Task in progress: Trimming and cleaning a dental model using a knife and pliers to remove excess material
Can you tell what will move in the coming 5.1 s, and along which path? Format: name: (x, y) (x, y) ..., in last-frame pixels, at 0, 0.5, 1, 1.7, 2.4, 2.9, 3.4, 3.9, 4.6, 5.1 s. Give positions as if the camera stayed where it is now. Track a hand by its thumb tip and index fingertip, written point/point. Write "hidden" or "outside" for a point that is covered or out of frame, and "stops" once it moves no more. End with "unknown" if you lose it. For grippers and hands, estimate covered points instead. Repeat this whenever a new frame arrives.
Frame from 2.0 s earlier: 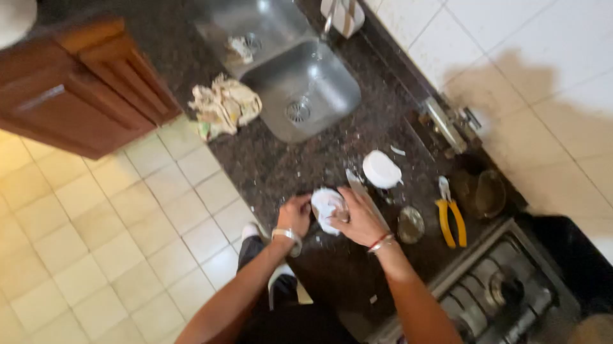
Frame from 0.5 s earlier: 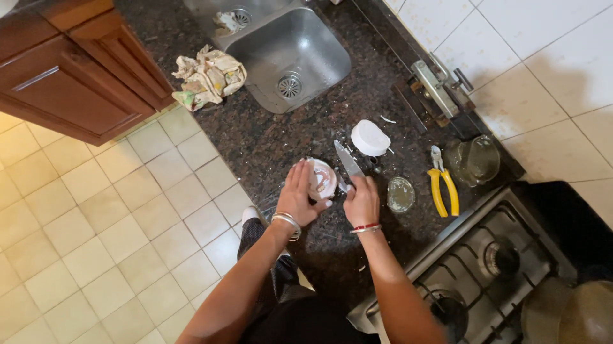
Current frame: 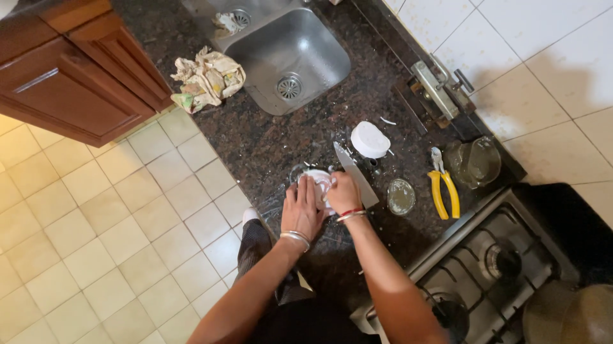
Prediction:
shallow brass flask base ring: hidden hidden hidden (305, 175) (300, 191) (302, 191) (300, 176) stops
left hand: (329, 213)/(310, 179) (331, 208)/(329, 170) (332, 216)/(324, 168) (324, 208)/(304, 173) (315, 207)/(297, 185) (317, 202)/(305, 184) (312, 194)/(301, 191) (312, 196)/(299, 185) (314, 183)/(298, 184) (305, 189)/(302, 181)
right hand: (332, 184)/(328, 178) (333, 180)/(331, 174) (350, 173)/(346, 166) (337, 188)/(331, 169) (338, 185)/(336, 182) (337, 186)/(337, 182) (339, 189)/(336, 180) (339, 189)/(335, 182) (339, 187)/(333, 184) (355, 193)/(355, 187)

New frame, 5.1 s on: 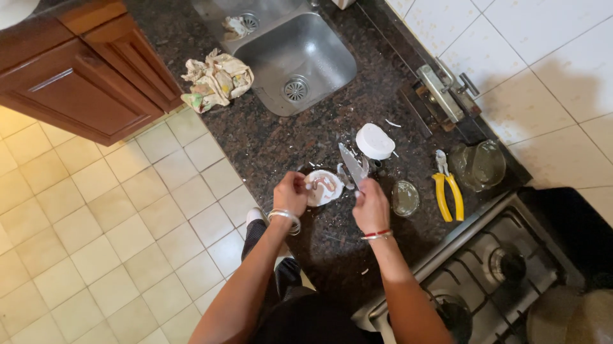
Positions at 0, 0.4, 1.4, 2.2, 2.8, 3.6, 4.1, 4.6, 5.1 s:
white plaster dental model with pink denture: (322, 187) (330, 183) hidden hidden hidden hidden (322, 168) (296, 160) (296, 160)
kitchen knife with black handle: (357, 173) (367, 184) (373, 177) stops
shallow brass flask base ring: (306, 173) (305, 171) (321, 176) (328, 177) (328, 170) (318, 166) (335, 168) (380, 173) (323, 168)
small metal hammer head: (378, 168) (378, 168) (386, 171) (343, 173) (350, 166) (354, 218) (342, 210) stops
left hand: (309, 188)/(306, 180) (328, 206)/(323, 167) (303, 150)/(329, 156) (314, 152)/(336, 161) (313, 147)/(336, 153) (302, 142)/(323, 148) (322, 144)/(327, 148) (331, 152)/(328, 146) (297, 143)/(314, 158)
right hand: (359, 194)/(358, 187) (373, 223)/(378, 207) (385, 175)/(391, 166) (342, 171)/(338, 159) (355, 169)/(351, 155) (349, 215)/(350, 219) (325, 183)/(344, 141) (361, 195)/(399, 171) (399, 213)/(404, 199)

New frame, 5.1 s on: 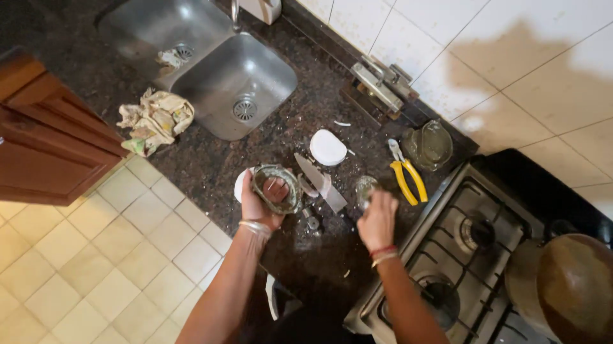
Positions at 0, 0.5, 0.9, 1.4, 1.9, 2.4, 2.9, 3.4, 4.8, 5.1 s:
white plaster dental model with pink denture: (242, 187) (242, 187) (242, 187) (242, 187) (242, 187) (260, 183) (263, 179) (263, 187) (270, 183) (270, 186)
kitchen knife with black handle: (326, 189) (326, 189) (326, 189) (326, 189) (326, 189) (326, 189) (328, 201) (306, 200) (305, 191) (305, 196)
shallow brass flask base ring: (276, 188) (283, 198) (292, 193) (270, 198) (334, 204) (376, 169) stops
tall brass flask ring: (433, 144) (435, 142) (426, 143) (453, 144) (447, 138) stops
left hand: (248, 168)/(269, 179) (258, 178)/(278, 171) (266, 172)/(289, 172) (241, 182)/(261, 181) (311, 189)/(322, 188) (267, 199)/(258, 169) (262, 171)/(259, 169) (276, 184)/(256, 161) (278, 199)/(264, 169) (281, 200)/(268, 172)
right hand: (367, 210)/(368, 196) (422, 157)/(436, 154) (414, 155)/(431, 144) (449, 160)/(465, 153) (355, 203)/(351, 194) (388, 176)/(400, 169) (361, 233)/(365, 225) (376, 225)/(353, 213) (357, 204)/(344, 198) (352, 219)/(337, 211)

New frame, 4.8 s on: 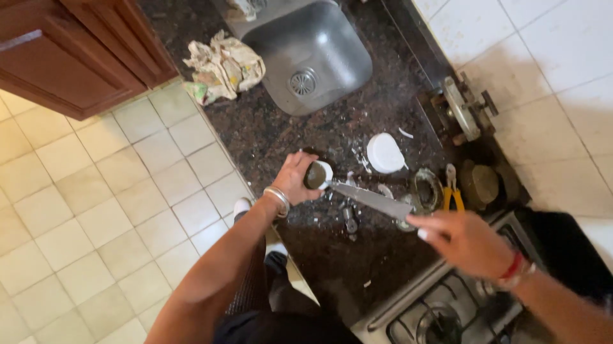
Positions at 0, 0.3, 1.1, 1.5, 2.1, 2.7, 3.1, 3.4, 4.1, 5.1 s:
kitchen knife with black handle: (381, 204) (370, 205) (362, 181) stops
tall brass flask ring: (508, 182) (508, 182) (508, 182) (508, 182) (508, 182) (508, 177) (540, 174) (426, 220) (425, 212) (427, 178)
small brass disc: (315, 175) (317, 178) (376, 180) (436, 188) (443, 193) (443, 192) (443, 192) (443, 192) hidden hidden
left hand: (321, 191)/(317, 157) (325, 194)/(322, 162) (359, 162)/(367, 157) (338, 154)/(323, 168) (328, 180)/(324, 179) (314, 180)/(311, 180) (330, 190)/(330, 184) (408, 192)/(406, 193) (390, 234)/(398, 232) (330, 201)/(329, 201)
right hand: (423, 231)/(408, 219) (408, 242)/(393, 228) (359, 182)/(362, 173) (424, 191)/(425, 186) (427, 190)/(432, 184) (502, 182)/(531, 175) (545, 190)/(571, 179) (443, 216)/(434, 204) (403, 212)/(427, 195) (412, 188)/(438, 165)

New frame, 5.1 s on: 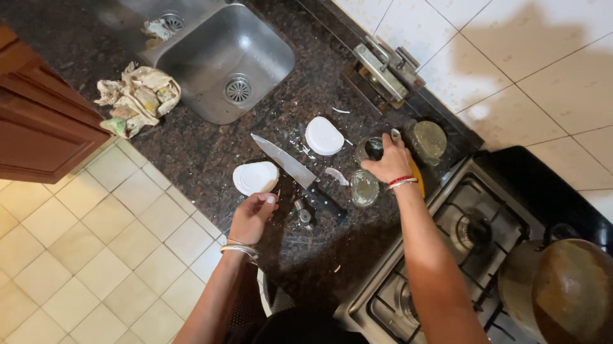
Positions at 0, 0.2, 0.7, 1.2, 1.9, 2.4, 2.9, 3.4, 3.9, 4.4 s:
shallow brass flask base ring: (372, 153) (369, 151) (428, 129) (436, 135) (436, 135) (436, 135) (436, 135) (436, 135) (438, 131) (438, 119)
tall brass flask ring: (374, 150) (371, 147) (431, 123) (438, 130) (438, 130) (438, 130) (438, 130) (438, 130) (442, 126) (441, 114)
flat brass flask lid: (364, 187) (364, 187) (364, 187) (361, 181) (445, 124) (439, 123) (446, 123) (447, 127) (448, 122) (447, 110)
left hand: (274, 198)/(276, 198) (270, 197)/(272, 196) (256, 195)/(260, 196) (263, 194)/(266, 194) (260, 195)/(263, 196) (256, 194)/(260, 194) (253, 196)/(256, 197) (263, 193)/(266, 194) (261, 198)/(263, 199) (258, 199)/(260, 200)
right hand: (361, 164)/(384, 134) (358, 166)/(381, 134) (412, 140)/(448, 104) (348, 196)/(370, 171) (435, 131)/(457, 138) (428, 141)/(448, 110) (430, 137)/(447, 124) (378, 179)/(375, 169) (448, 120)/(444, 135) (430, 127)/(466, 95)

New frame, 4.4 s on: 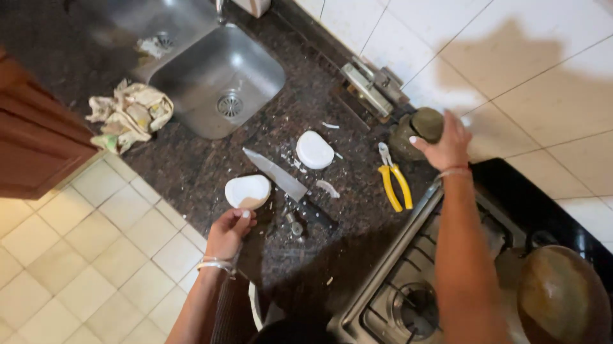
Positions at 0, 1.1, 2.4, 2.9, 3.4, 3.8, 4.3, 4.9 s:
white plaster dental model with pink denture: (248, 192) (253, 183) (265, 207) (261, 205) (251, 196) (250, 195) (254, 203) (242, 201)
small metal hammer head: (295, 226) (287, 221) (343, 199) stops
left hand: (248, 215)/(251, 215) (260, 197)/(251, 175) (259, 198)/(265, 193) (270, 200)/(263, 193) (249, 190)/(249, 191) (250, 187)/(250, 195) (260, 196)/(253, 201) (248, 203)/(237, 207)
right hand: (413, 140)/(445, 110) (285, 236)/(291, 209) (280, 189)/(273, 182) (279, 186)/(274, 187) (291, 190)/(287, 184) (262, 212)/(261, 198) (271, 218)/(268, 208) (305, 210)/(307, 196)

